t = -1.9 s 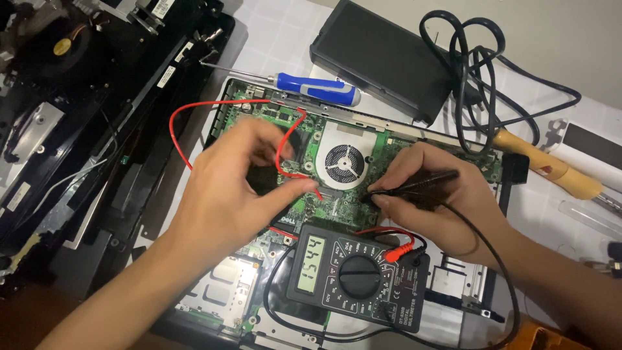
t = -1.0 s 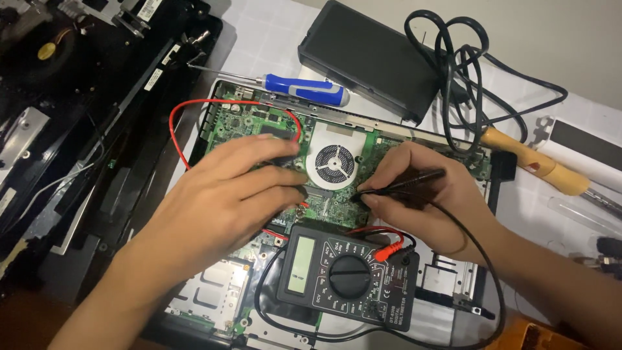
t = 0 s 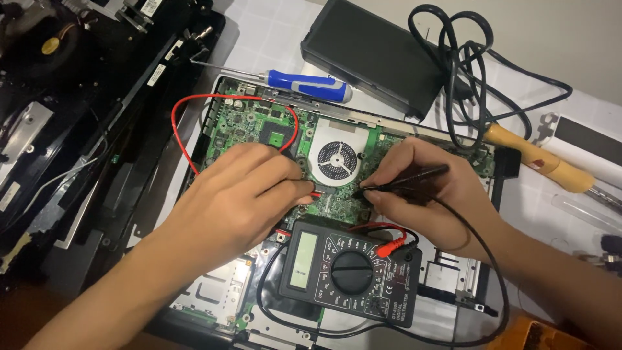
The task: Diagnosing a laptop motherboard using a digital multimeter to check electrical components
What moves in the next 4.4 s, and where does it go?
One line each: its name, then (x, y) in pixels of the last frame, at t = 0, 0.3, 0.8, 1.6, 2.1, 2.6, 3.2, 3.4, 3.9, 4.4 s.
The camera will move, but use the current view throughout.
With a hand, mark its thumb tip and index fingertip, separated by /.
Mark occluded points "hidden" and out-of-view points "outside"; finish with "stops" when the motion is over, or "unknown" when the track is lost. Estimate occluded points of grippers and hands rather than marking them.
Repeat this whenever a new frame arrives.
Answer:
red multimeter test lead: (314, 194) (315, 195) (314, 195) (315, 195) (314, 195) (298, 189) (297, 191) (300, 194) stops
left hand: (311, 194)/(305, 191) (313, 192)/(302, 194) (314, 194)/(303, 193) (312, 195)/(304, 192) (312, 194)/(304, 194) (290, 188)/(292, 185) (285, 190)/(291, 189) (292, 196)/(295, 191) stops

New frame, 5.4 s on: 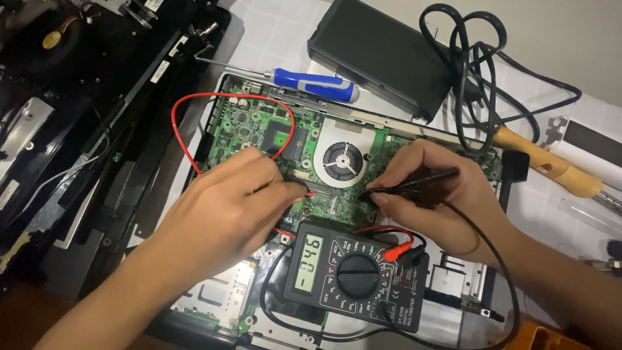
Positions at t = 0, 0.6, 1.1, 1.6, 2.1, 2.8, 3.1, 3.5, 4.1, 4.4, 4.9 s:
red multimeter test lead: (309, 194) (310, 194) (310, 194) (309, 195) (292, 190) stops
left hand: (288, 191)/(304, 187) (287, 191)/(304, 187) (288, 191)/(304, 187) (288, 192)/(304, 189) (282, 186)/(282, 190) (280, 191)/(286, 196) (282, 194)/(290, 191) (282, 195)/(288, 194) stops

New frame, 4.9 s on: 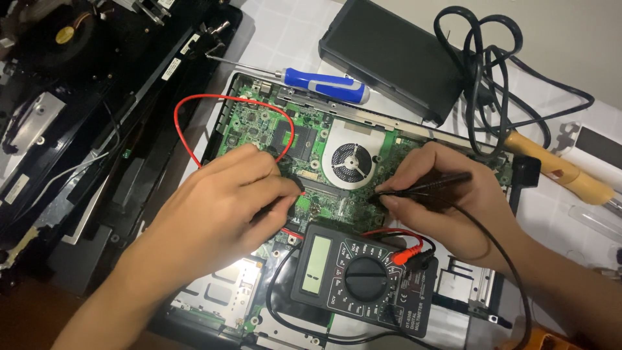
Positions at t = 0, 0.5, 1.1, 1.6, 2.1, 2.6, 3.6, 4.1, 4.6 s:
red multimeter test lead: (301, 193) (303, 192) (303, 191) (302, 191) (302, 191) (305, 192) (327, 207) stops
left hand: (291, 195)/(293, 196) (292, 191)/(292, 197) (291, 191)/(292, 199) (292, 192)/(292, 199) (292, 192)/(292, 199) (296, 194)/(296, 196) (320, 201)/(320, 199) stops

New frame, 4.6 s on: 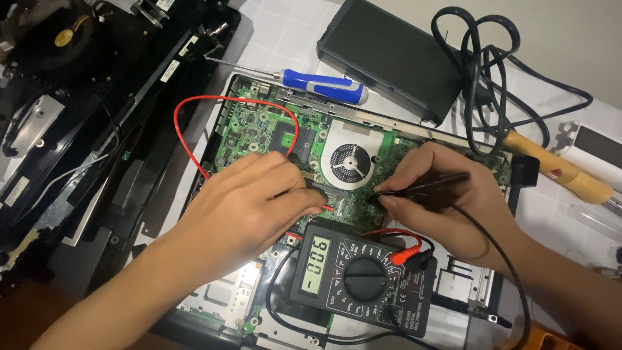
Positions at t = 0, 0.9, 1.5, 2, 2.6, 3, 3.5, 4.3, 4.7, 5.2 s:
red multimeter test lead: (327, 207) (316, 174) (317, 147) (310, 153) (312, 154) (312, 154) (314, 155) (313, 156) (306, 149) (304, 146)
left hand: (321, 204)/(319, 199) (312, 183)/(313, 175) (310, 146)/(310, 146) (304, 149)/(301, 149) (304, 147)/(302, 151) (305, 149)/(301, 152) (294, 157)/(304, 152) (289, 161)/(303, 153) (266, 181)/(302, 153) (283, 171)/(300, 156)

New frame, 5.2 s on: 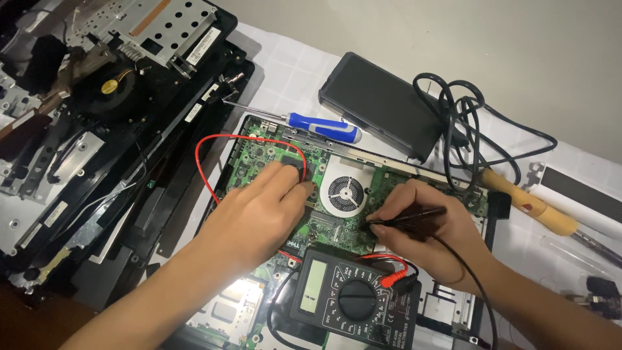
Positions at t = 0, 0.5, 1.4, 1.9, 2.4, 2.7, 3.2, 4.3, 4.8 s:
red multimeter test lead: (305, 178) (304, 178) (304, 178) (305, 177) (305, 177) (306, 177) (329, 194) (332, 208) (330, 204)
left hand: (286, 200)/(302, 187) (286, 201)/(302, 187) (292, 198)/(302, 188) (298, 196)/(304, 186) (298, 197)/(300, 192) (302, 195)/(303, 185) (316, 196)/(320, 192) (318, 208)/(323, 207) (314, 204)/(317, 208)

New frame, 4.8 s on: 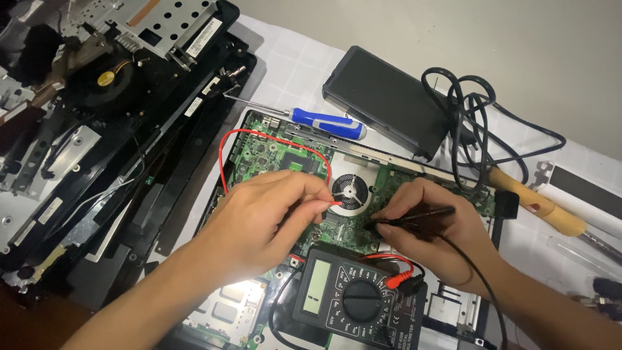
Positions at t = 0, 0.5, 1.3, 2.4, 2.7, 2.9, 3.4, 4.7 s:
red multimeter test lead: (335, 203) (333, 204) (279, 177) (268, 196) stops
left hand: (319, 203)/(321, 207) (318, 201)/(319, 211) (269, 177)/(272, 179) (256, 197)/(261, 205) (259, 196)/(263, 202) stops

